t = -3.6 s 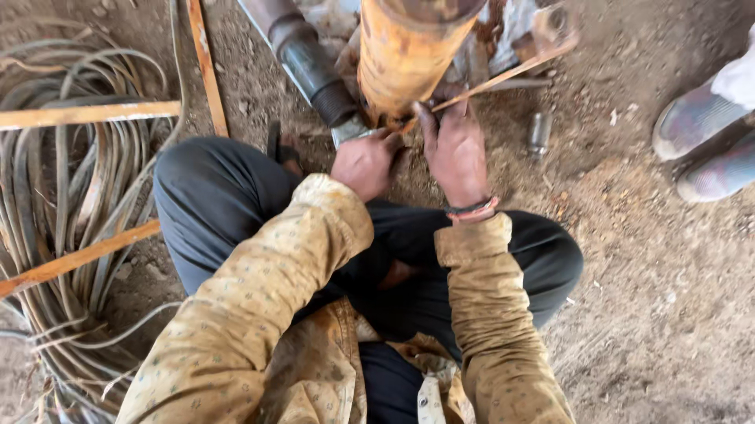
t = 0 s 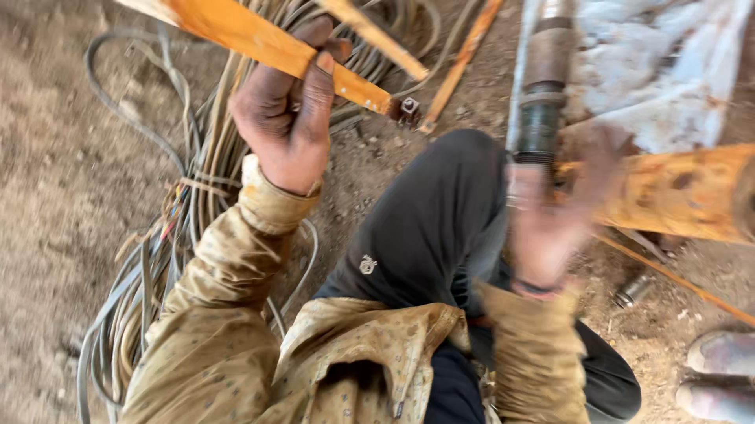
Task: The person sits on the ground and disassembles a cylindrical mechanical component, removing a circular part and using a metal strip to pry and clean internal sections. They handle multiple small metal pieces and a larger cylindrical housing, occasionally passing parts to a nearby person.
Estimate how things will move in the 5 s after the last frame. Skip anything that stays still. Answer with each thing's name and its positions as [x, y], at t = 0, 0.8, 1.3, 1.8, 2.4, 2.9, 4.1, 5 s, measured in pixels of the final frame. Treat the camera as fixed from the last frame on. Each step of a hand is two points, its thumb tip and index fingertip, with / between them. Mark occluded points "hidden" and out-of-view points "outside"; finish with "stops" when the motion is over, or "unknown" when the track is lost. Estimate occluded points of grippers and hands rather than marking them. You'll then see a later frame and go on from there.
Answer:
rusty orange metal strap with hooked end: [277, 49] [610, 67] [690, 73] outside outside outside outside [746, 92]
left hand: [326, 69]/[325, 41] outside unknown
right hand: [520, 170]/[617, 144] [582, 216]/[556, 201] [659, 287]/[617, 272] outside [729, 293]/[750, 253] [630, 261]/[679, 256] unknown

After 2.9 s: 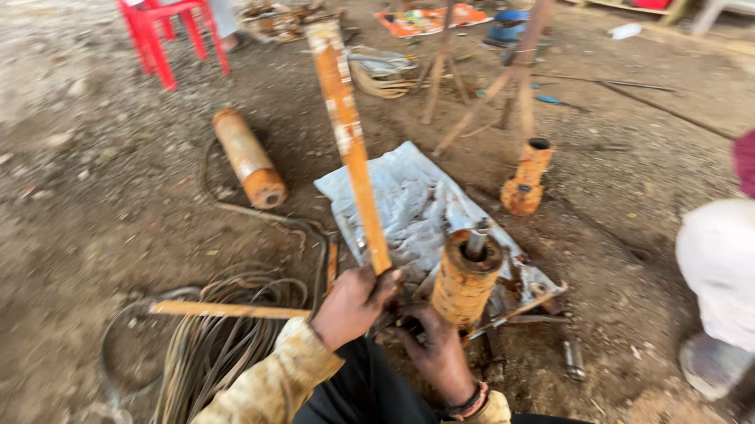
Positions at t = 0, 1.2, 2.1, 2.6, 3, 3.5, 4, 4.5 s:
rusty orange metal strap with hooked end: [352, 153] [406, 203] [401, 233] [415, 239] [425, 242] [435, 246] [435, 255] [443, 261]
rusty orange cylindrical pump housing with steel shaft: [465, 280] [465, 280] [465, 280] [460, 283] [453, 278] [450, 283] [432, 277] [424, 275]
left hand: [397, 276]/[386, 284] [402, 308]/[396, 281] [408, 252]/[402, 247] unknown
right hand: [392, 329]/[402, 310] [401, 166]/[398, 175] [479, 249]/[523, 221] [489, 243]/[511, 235] [489, 241]/[501, 238] [503, 262]/[513, 250] stops

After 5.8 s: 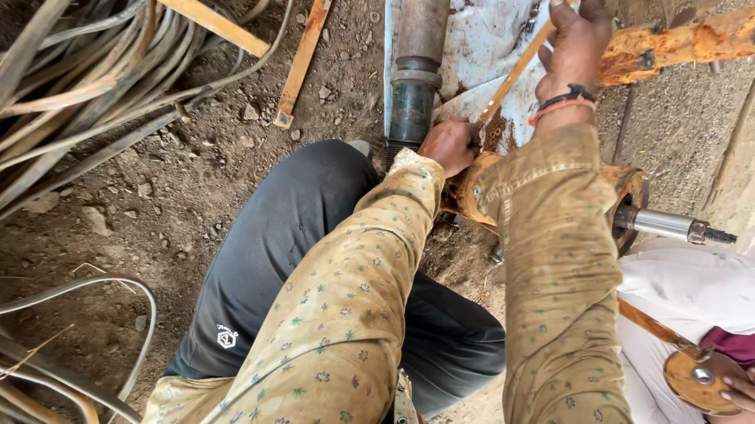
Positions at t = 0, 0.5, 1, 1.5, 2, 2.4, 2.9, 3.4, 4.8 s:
rusty orange metal strap with hooked end: [525, 59] [527, 70] [517, 80] [512, 81] [507, 80] [520, 72] [554, 64] [550, 55] outside
left hand: [479, 148]/[482, 136] [465, 145]/[474, 136] [459, 134]/[471, 132] [466, 140]/[478, 132] [457, 155]/[461, 145] [455, 147]/[459, 143] [467, 140]/[471, 141] [466, 129]/[466, 124] [480, 138]/[476, 131]
right hand: [556, 8]/[603, 1] outside/[551, 3] [539, 30]/[535, 32] [527, 37]/[527, 39] [502, 57]/[511, 50] [505, 64]/[517, 58] [536, 63]/[545, 61] [537, 52]/[550, 46] [466, 33]/[487, 25]

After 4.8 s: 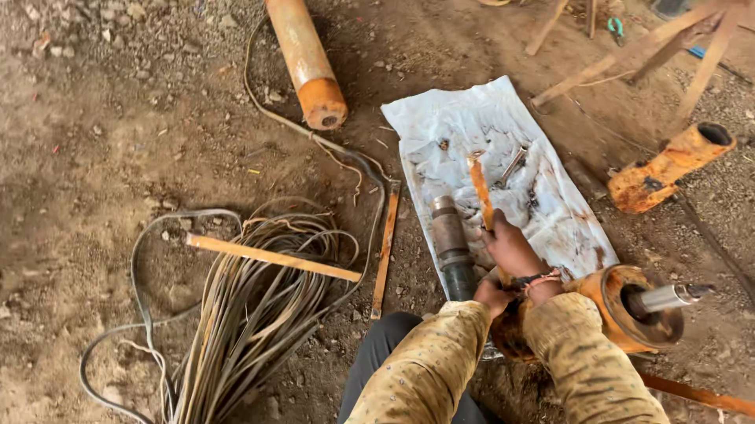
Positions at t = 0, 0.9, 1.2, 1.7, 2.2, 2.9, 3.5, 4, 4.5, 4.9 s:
rusty orange metal strap with hooked end: [486, 210] [500, 232] [511, 232] [513, 207] [509, 217] [511, 222] [534, 235] [515, 223] [512, 228] [511, 221]
left hand: [530, 287]/[526, 284] [531, 290]/[525, 289] [522, 292]/[518, 289] [526, 287]/[517, 282] [527, 288]/[519, 285] [536, 289]/[528, 297] [511, 303]/[513, 300] [501, 311]/[514, 298] [498, 310]/[505, 300] [495, 306]/[499, 299]
right hand: [479, 230]/[491, 221] [479, 231]/[488, 218] [493, 229]/[500, 217] [498, 230]/[511, 218] [497, 235]/[509, 227] [501, 240]/[514, 232] [514, 244]/[528, 236] [504, 241]/[517, 234] [507, 249]/[521, 245] [506, 248]/[521, 244]

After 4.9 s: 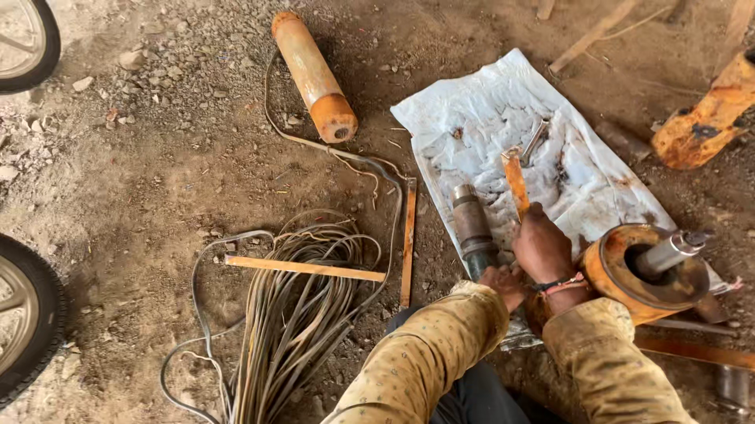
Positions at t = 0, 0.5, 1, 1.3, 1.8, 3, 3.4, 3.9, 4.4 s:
rusty orange metal strap with hooked end: [520, 198] [528, 196] [562, 226] [585, 222] [587, 225] [556, 202] [544, 206] [543, 203] [521, 225]
left hand: [519, 288]/[523, 280] [517, 296]/[532, 286] [539, 277]/[551, 252] [555, 286]/[574, 262] [555, 282]/[580, 262] [517, 298]/[535, 291] [523, 299]/[538, 292] [521, 304]/[532, 296] [522, 312]/[531, 305]
right hand: [517, 226]/[532, 220] [524, 220]/[541, 211] [542, 224]/[549, 211] [555, 226]/[561, 214] [569, 235]/[569, 221] [539, 231]/[556, 226] [530, 233]/[546, 231] [538, 227]/[552, 225] [525, 242]/[538, 231]

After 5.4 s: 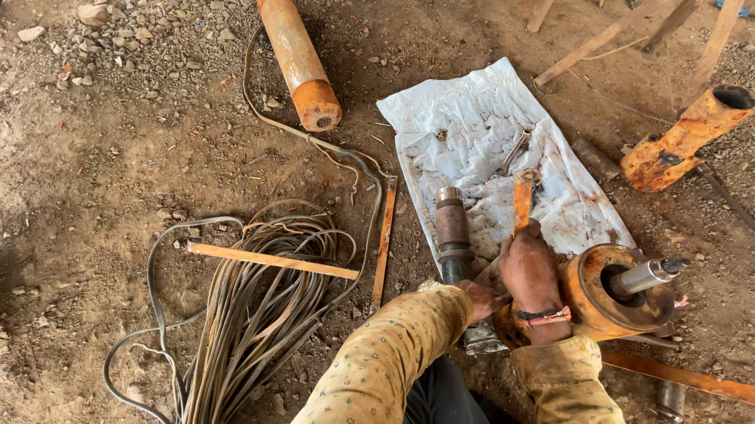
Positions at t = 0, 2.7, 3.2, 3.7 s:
rusty orange metal strap with hooked end: [521, 214] [603, 259] [555, 243] [551, 242]
left hand: [488, 308]/[506, 304] [506, 316]/[524, 306] [491, 321]/[519, 307] [483, 318]/[515, 304]

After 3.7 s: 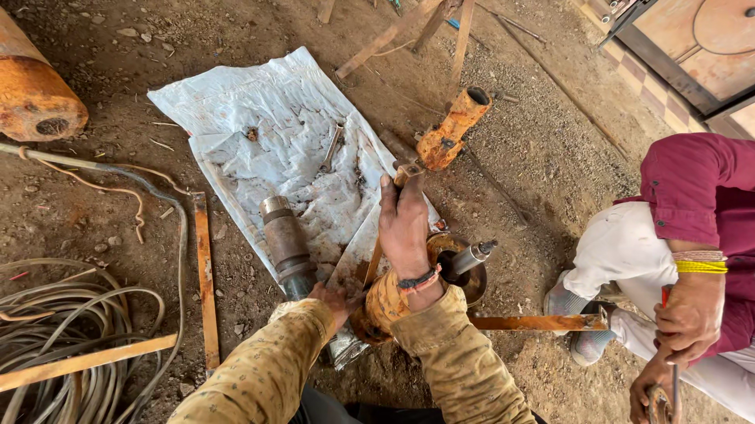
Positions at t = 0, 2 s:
rusty orange metal strap with hooked end: [382, 236] [428, 251]
left hand: [334, 324]/[360, 298] [378, 283]/[374, 282]
right hand: [389, 178]/[401, 177] [442, 211]/[443, 202]

